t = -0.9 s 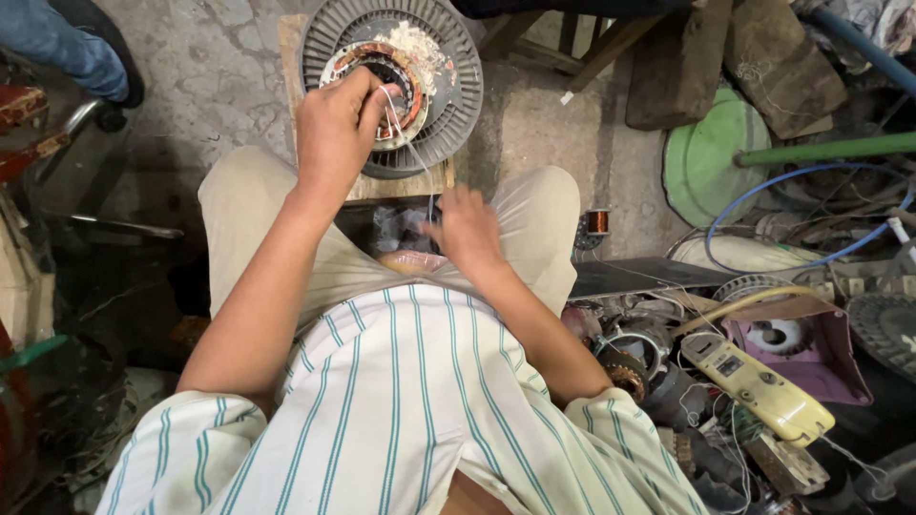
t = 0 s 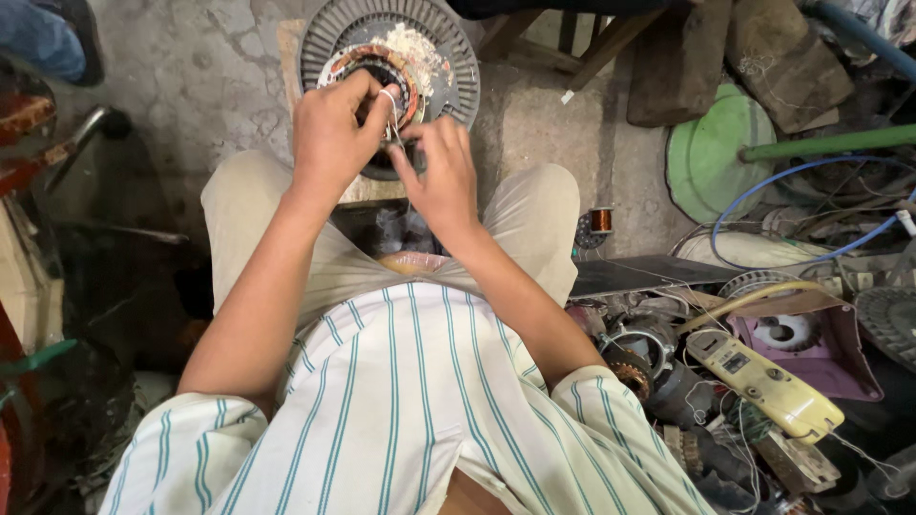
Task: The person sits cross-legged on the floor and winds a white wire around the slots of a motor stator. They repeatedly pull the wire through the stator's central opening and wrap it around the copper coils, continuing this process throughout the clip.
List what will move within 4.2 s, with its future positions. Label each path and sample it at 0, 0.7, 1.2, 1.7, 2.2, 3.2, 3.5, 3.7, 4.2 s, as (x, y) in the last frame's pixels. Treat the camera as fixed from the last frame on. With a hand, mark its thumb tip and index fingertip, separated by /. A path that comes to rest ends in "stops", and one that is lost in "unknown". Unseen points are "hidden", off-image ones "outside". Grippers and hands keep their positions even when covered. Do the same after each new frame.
white wire: (394, 117) (419, 145) (407, 152) (431, 132) (485, 174) (495, 165) (490, 153) (489, 151) (434, 132)
left hand: (392, 89)/(374, 101) (400, 140)/(394, 118) (401, 150)/(397, 124) (403, 149)/(393, 129) (403, 144)/(392, 146) (400, 138)/(388, 136) (404, 131)/(390, 131) (406, 126)/(389, 126) (404, 124)/(385, 122)
right hand: (399, 151)/(408, 142) (488, 137)/(488, 163) (408, 180)/(414, 192) (493, 104)/(502, 127) (574, 203)/(571, 227) (522, 225)/(523, 223) (475, 204)/(476, 197) (441, 175)/(441, 165) (420, 164)/(421, 154)

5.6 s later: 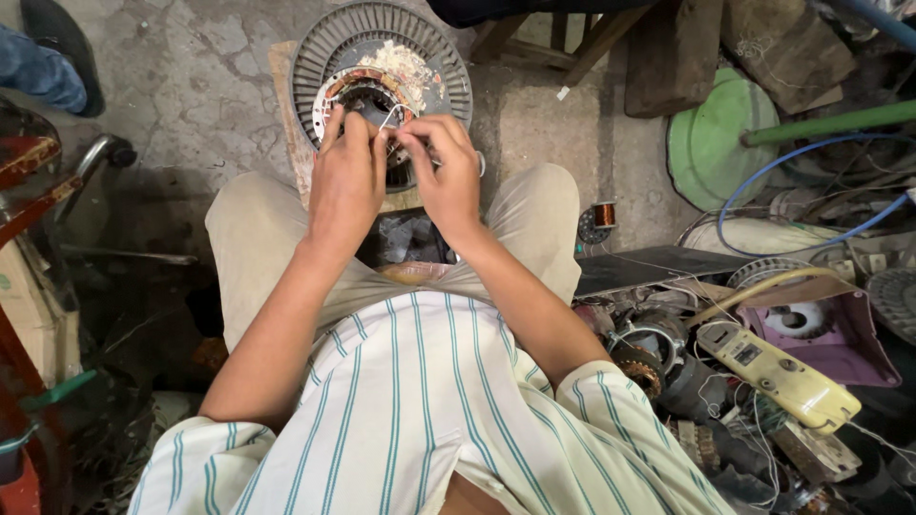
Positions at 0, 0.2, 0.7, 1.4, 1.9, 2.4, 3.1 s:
white wire: (392, 114) (412, 177) (485, 246) (478, 228) (406, 175) (422, 164) (439, 165)
left hand: (382, 134)/(370, 137) (381, 133)/(370, 135) (378, 133)/(364, 136) (382, 129)/(371, 134) (385, 143)/(380, 139) (386, 142)/(375, 147) (405, 147)/(392, 108)
right hand: (404, 137)/(406, 129) (470, 179)/(463, 174) (585, 340)/(586, 333) (396, 177)/(411, 179) (439, 168)/(430, 192) (457, 142)/(461, 176) (509, 160)/(489, 183)

